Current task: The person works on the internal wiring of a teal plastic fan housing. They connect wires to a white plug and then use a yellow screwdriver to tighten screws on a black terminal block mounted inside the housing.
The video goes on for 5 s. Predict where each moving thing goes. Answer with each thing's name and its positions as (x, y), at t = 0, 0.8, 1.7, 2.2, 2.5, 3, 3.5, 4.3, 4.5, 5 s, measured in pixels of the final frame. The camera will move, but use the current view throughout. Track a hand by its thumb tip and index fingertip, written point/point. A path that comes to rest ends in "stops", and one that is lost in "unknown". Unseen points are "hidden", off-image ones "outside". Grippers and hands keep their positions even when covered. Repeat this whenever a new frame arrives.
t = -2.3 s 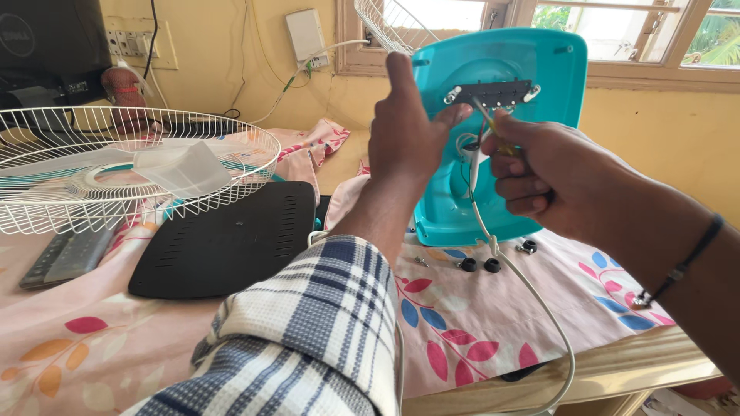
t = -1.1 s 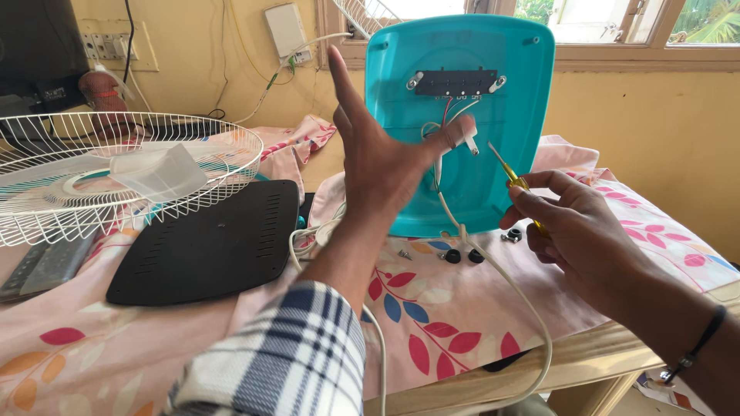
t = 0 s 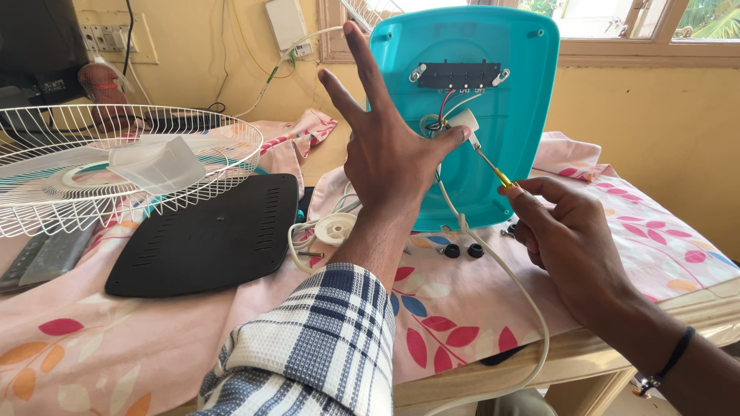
left hand: (466, 128)/(341, 29) (475, 135)/(368, 26) (462, 120)/(333, 36) (456, 117)/(338, 42) (457, 118)/(342, 40) (452, 115)/(348, 43) (455, 115)/(352, 45) (455, 114)/(364, 49) (454, 114)/(365, 53) (456, 116)/(371, 59)
right hand: (514, 195)/(499, 193) (528, 182)/(507, 197) (501, 175)/(506, 180) (501, 174)/(493, 190) (512, 166)/(501, 179) (515, 165)/(489, 174) (495, 173)/(506, 178) (515, 151)/(502, 166) (499, 161)/(493, 173) (515, 160)/(502, 183)

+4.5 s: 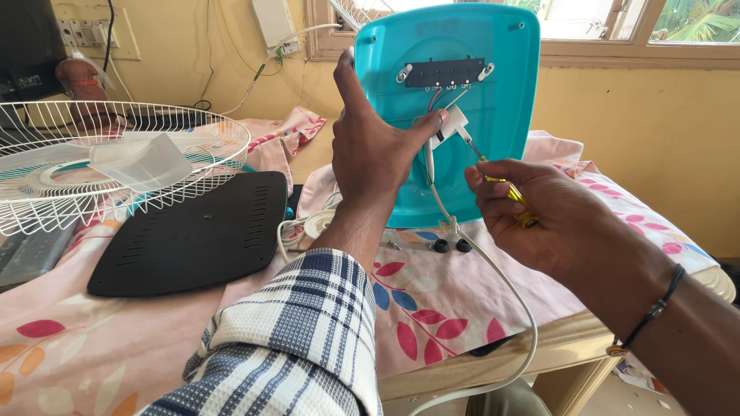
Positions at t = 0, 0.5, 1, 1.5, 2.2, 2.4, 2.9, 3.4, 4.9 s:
left hand: (442, 113)/(354, 51) (445, 115)/(360, 57) (445, 116)/(364, 59) (444, 114)/(365, 67) stops
right hand: (486, 160)/(480, 172) (502, 159)/(490, 181) (502, 168)/(496, 164) (495, 162)/(491, 179) (501, 169)/(478, 170) (504, 170)/(493, 159) (495, 166)/(491, 183) (495, 157)/(473, 174) (501, 158)/(478, 174)

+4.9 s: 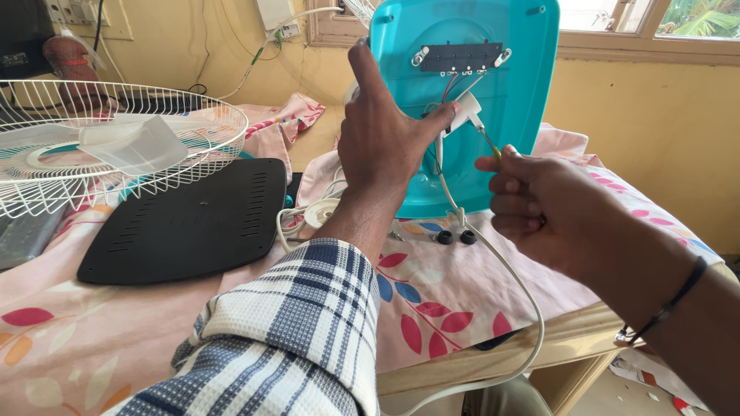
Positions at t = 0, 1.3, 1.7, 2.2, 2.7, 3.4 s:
right hand: (507, 148)/(482, 165) (502, 155)/(482, 172) (509, 158)/(492, 142) (508, 155)/(506, 158) (505, 144)/(498, 158) (521, 143)/(510, 158)

